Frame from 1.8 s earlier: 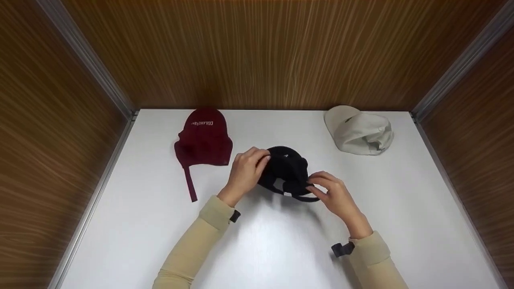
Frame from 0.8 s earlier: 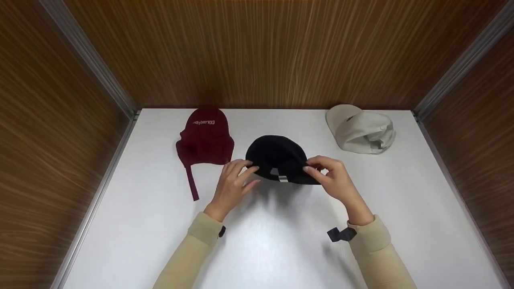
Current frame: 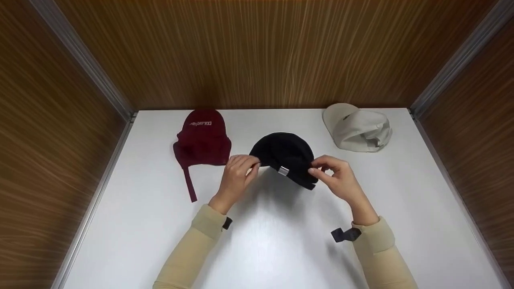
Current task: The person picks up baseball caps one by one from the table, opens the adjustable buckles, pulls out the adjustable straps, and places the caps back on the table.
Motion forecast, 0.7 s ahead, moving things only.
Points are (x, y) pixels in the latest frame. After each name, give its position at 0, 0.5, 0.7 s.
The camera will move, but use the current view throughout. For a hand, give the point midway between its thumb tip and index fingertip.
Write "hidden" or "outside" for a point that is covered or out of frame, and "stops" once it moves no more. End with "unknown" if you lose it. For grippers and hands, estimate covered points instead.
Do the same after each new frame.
right hand: (315, 167) (320, 182) (314, 185)

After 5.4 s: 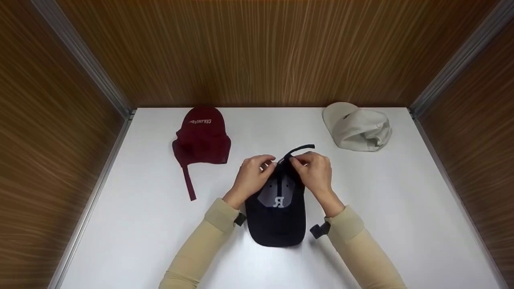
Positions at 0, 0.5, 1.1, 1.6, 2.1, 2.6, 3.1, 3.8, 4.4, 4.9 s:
left hand: (279, 159) (285, 157) (281, 159) (271, 154) (271, 155) (272, 157) (273, 159) (272, 173) (268, 170) (264, 168)
right hand: (296, 157) (293, 158) (291, 161) (291, 166) (291, 167) (285, 166) (285, 165) (287, 164) (295, 160) (300, 158)

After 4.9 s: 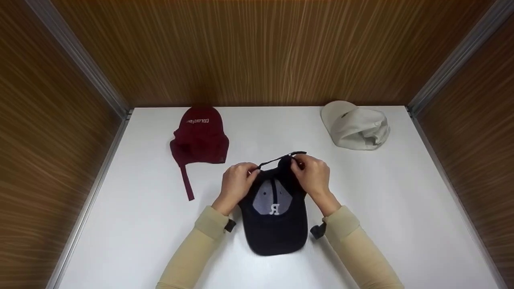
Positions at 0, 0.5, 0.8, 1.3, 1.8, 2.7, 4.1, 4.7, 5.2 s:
left hand: (263, 167) (258, 163) (258, 161) (261, 158) (255, 157) (253, 164) (250, 163) (251, 162) (252, 156)
right hand: (298, 157) (302, 156) (300, 157) (298, 157) (300, 157) (302, 160) (307, 200) stops

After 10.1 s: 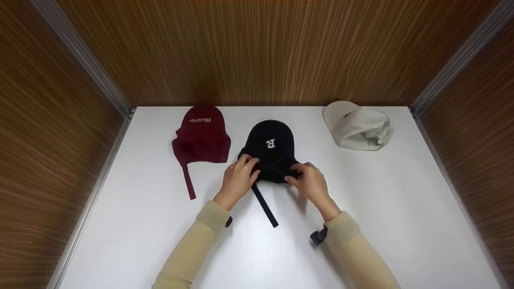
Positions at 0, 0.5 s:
black baseball cap: (270, 153) (264, 141)
left hand: (263, 162) (259, 148)
right hand: (293, 172) (287, 158)

